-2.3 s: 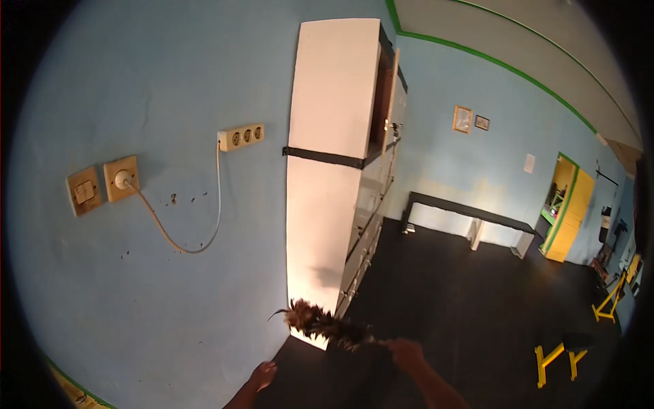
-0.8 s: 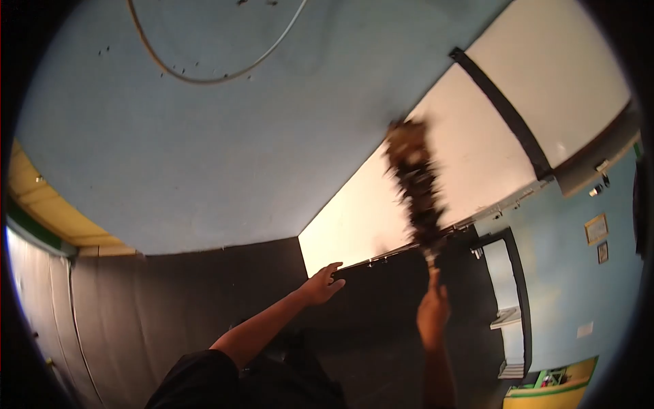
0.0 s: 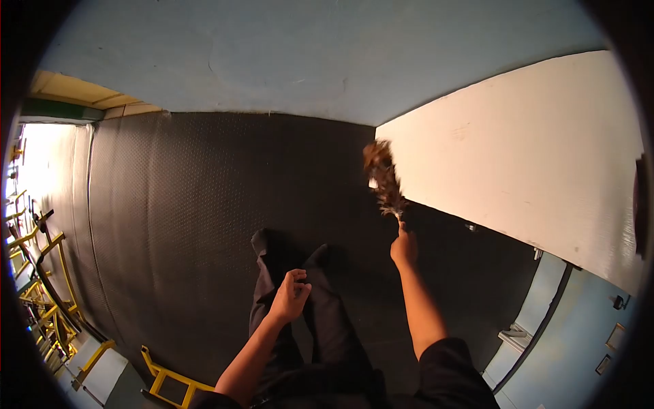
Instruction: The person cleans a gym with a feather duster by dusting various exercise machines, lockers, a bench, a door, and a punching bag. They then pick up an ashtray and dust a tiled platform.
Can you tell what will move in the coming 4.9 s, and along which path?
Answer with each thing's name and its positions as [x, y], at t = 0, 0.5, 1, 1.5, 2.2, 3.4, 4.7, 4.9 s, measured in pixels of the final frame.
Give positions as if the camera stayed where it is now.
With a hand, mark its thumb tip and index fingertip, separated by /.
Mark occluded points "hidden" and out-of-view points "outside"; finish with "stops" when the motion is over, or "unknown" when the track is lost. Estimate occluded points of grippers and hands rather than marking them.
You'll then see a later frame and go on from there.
brown feather duster: [385, 181] [375, 194] [507, 244] hidden hidden hidden [613, 235] [604, 252]
left hand: [311, 287]/[302, 272] [286, 280]/[281, 264] [331, 312]/[340, 278] unknown
right hand: [401, 238]/[407, 220] [390, 237]/[393, 226] [419, 386]/[423, 380] [561, 384]/[570, 370] unknown

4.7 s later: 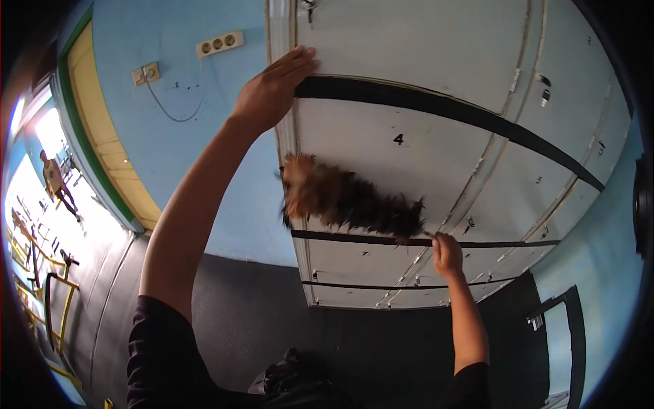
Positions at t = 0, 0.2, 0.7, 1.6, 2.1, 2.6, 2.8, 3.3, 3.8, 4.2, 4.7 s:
brown feather duster: [353, 201] [336, 210] [396, 215] [365, 268] [359, 288] [378, 282] [378, 304] [354, 309] [357, 316] [365, 314] [377, 302]
white locker door number 1: [409, 41] [408, 44] [418, 63] hidden hidden hidden hidden hidden hidden hidden hidden
left hand: [292, 79]/[316, 61] [296, 83]/[317, 63] [341, 111]/[325, 68] [358, 249]/[339, 232] [362, 299]/[344, 290] [373, 327]/[353, 324] [378, 328]/[359, 328] [370, 346]/[352, 351] unknown
right hand: [434, 241]/[436, 236] [430, 228]/[431, 222] [469, 251]/[471, 245] [418, 284]/[417, 280] [418, 289]/[415, 285] [433, 293]/[433, 290] [423, 301]/[421, 297] [389, 304]/[379, 302] [376, 302]/[372, 302] [390, 297]/[383, 297] [429, 284]/[417, 284]

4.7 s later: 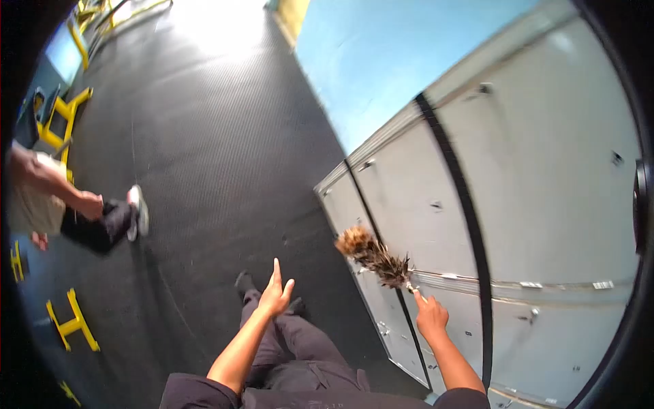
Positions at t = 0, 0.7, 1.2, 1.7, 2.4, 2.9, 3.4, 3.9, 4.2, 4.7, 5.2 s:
brown feather duster: [375, 258] [626, 282] hidden hidden hidden [607, 301] [565, 317] [498, 324] [551, 336] [526, 368] [516, 377]
left hand: [293, 282]/[273, 260] [542, 296]/[543, 286] unknown
right hand: [425, 309]/[419, 294] [549, 370]/[545, 369] unknown

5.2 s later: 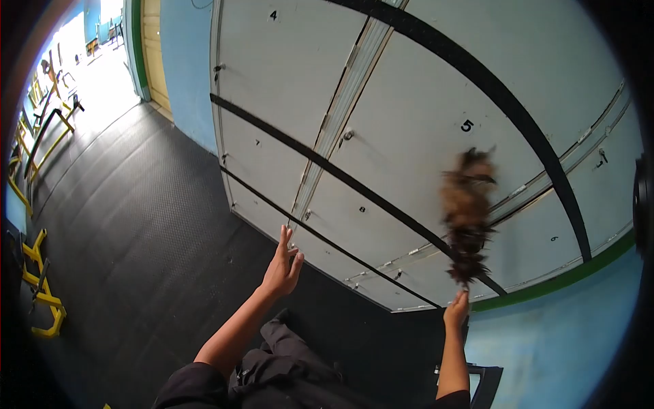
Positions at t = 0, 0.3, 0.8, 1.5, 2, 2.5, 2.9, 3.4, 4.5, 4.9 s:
brown feather duster: [468, 218] [397, 170] [347, 216] [464, 189] [344, 215] [344, 256] [315, 244] [308, 268] [415, 243] [565, 193]
left hand: [302, 256]/[281, 228] [297, 285]/[274, 259] [315, 273]/[286, 249] [372, 255]/[349, 237] [349, 269]/[332, 261] [312, 302]/[299, 296] [311, 315]/[299, 308] [284, 322]/[272, 318] [305, 333]/[291, 318] [384, 288]/[376, 254]
right hand: [459, 292]/[458, 295] [442, 259]/[443, 256] [422, 260]/[421, 250] [472, 270]/[473, 264] [399, 260]/[400, 257] [395, 277]/[398, 276] [373, 267]/[360, 259] [337, 268]/[332, 264] [478, 288]/[474, 270] [558, 292]/[572, 280]

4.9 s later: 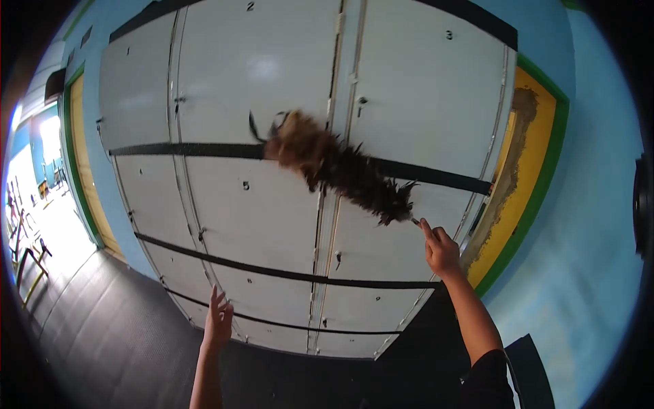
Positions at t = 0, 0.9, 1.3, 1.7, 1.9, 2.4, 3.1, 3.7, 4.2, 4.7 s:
brown feather duster: [342, 169] [464, 28] [510, 63] [444, 114] [466, 143] [401, 218] [378, 291] [407, 308] [355, 328] [393, 341]
left hand: [232, 309]/[216, 288] [377, 162]/[364, 131] [374, 163]/[361, 133] [373, 164]/[361, 134] [368, 172]/[353, 145] [362, 239]/[345, 221] [363, 307]/[352, 299] [358, 296]/[345, 293] [345, 381]/[339, 379] [340, 399]/[333, 401]
right hand: [431, 241]/[425, 220] [496, 123]/[499, 103] [512, 152]/[517, 135] [489, 197]/[491, 183] [479, 229]/[480, 216] [462, 257]/[460, 247] [441, 302]/[434, 294] [464, 307]/[463, 306] [406, 323]/[404, 320] [431, 324]/[427, 321]

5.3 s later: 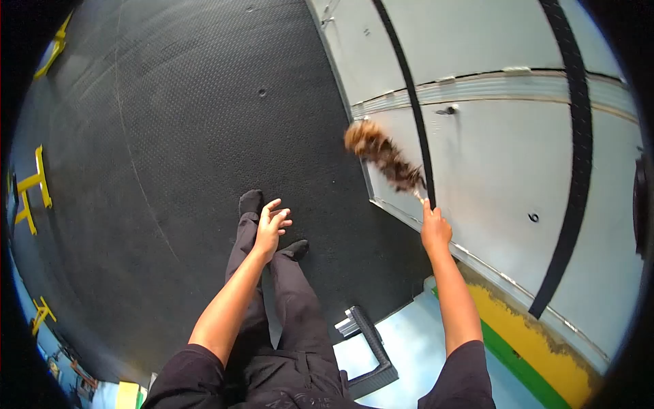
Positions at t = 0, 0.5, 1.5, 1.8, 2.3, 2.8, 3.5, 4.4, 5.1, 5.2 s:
brown feather duster: [385, 157] [378, 197] [468, 318] [578, 365] [569, 300] [442, 231] [508, 276] hidden hidden [559, 398]
left hand: [283, 212]/[279, 201] [254, 209]/[251, 202] [488, 315]/[514, 289] unknown
right hand: [429, 220]/[428, 205] [409, 220]/[411, 215] [397, 359]/[397, 349] [505, 401]/[519, 392] [502, 344]/[511, 327] [404, 257]/[403, 250] [460, 318]/[462, 305] unknown

